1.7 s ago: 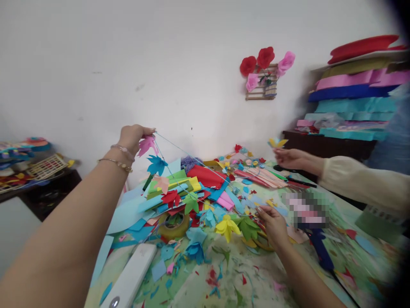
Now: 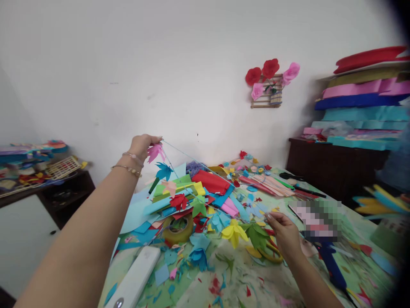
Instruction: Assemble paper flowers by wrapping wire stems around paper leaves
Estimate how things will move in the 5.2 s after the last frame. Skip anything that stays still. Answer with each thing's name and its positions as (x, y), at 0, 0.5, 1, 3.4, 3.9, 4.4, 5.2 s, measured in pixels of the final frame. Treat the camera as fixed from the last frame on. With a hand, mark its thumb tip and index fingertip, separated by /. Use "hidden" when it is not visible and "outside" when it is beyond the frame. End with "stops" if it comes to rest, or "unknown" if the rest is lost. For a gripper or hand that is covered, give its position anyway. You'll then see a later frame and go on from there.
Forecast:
paper flower garland on blue string: (199, 205) (181, 204) (171, 207) (180, 222) stops
left hand: (163, 140)/(161, 137) (159, 126)/(159, 123) unknown

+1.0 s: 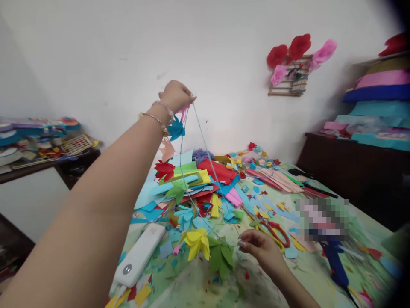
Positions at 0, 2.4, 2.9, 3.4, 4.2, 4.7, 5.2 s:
paper flower garland on blue string: (177, 191) (185, 205) stops
right hand: (239, 243)/(241, 240) (258, 192)/(260, 191) (272, 185)/(273, 184) (266, 213)/(268, 213) (250, 241)/(245, 239) (228, 225)/(227, 219) (228, 228)/(226, 223)

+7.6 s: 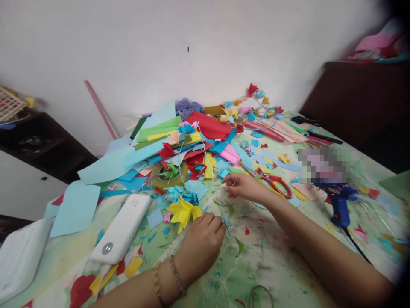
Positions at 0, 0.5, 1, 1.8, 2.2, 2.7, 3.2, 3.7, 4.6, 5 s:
left hand: (221, 232)/(225, 229) (244, 277)/(245, 254) unknown
right hand: (224, 190)/(223, 185) (266, 202)/(256, 202) (263, 195)/(261, 199) (270, 200)/(261, 196) (271, 202)/(268, 207) (276, 187)/(263, 185) (249, 207)/(247, 214) (255, 196)/(249, 200) (252, 200)/(245, 204) (250, 200)/(243, 202)

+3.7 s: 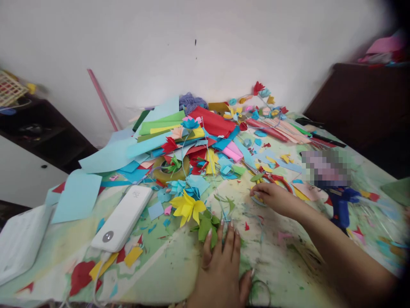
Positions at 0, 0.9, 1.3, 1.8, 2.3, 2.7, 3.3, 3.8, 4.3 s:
left hand: (255, 271)/(241, 235) (253, 271)/(241, 236) (253, 271)/(241, 235) (251, 270)/(241, 236) (252, 269)/(241, 236) (251, 270)/(241, 237) (249, 270)/(241, 237) (250, 270)/(241, 237) (239, 268)/(238, 247)
right hand: (256, 193)/(250, 197) (253, 197)/(246, 201) (251, 197)/(244, 199) (248, 198)/(246, 204) (247, 195)/(245, 200) (247, 195)/(247, 202) (246, 196)/(246, 201) (245, 199)/(243, 204) (245, 197)/(246, 202)

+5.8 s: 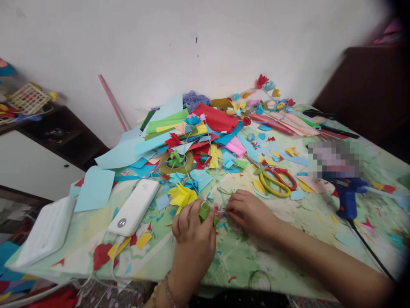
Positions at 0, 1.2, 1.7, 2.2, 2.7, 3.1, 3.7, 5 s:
left hand: (210, 223)/(216, 212) (246, 258)/(236, 231) (244, 256)/(238, 230) (244, 256)/(238, 230) (244, 256)/(238, 231) (244, 256)/(237, 231) (239, 262)/(244, 246) (229, 208)/(239, 207)
right hand: (226, 212)/(226, 214) (240, 198)/(234, 199) (235, 202)/(236, 206) (240, 201)/(233, 203) (241, 198)/(237, 202) (241, 199)/(234, 205) (239, 200)/(234, 207) (239, 204)/(235, 207)

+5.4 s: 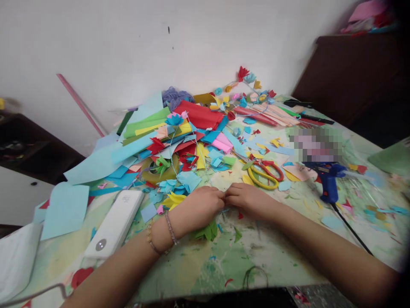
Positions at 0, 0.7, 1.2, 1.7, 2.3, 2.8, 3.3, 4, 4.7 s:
left hand: (220, 206)/(219, 212) (216, 209)/(217, 217) (217, 206)/(217, 211) (218, 209)/(220, 209) (216, 205)/(218, 210) (214, 206)/(216, 210) (217, 196)/(223, 195) (231, 192)/(237, 202) (231, 193)/(231, 202)
right hand: (229, 205)/(226, 207) (231, 204)/(225, 207) (226, 214)/(220, 218) (229, 204)/(227, 207) (220, 220)/(219, 221) (221, 217)/(220, 218) (258, 221)/(255, 226) (253, 221)/(239, 226) (232, 200)/(225, 187)

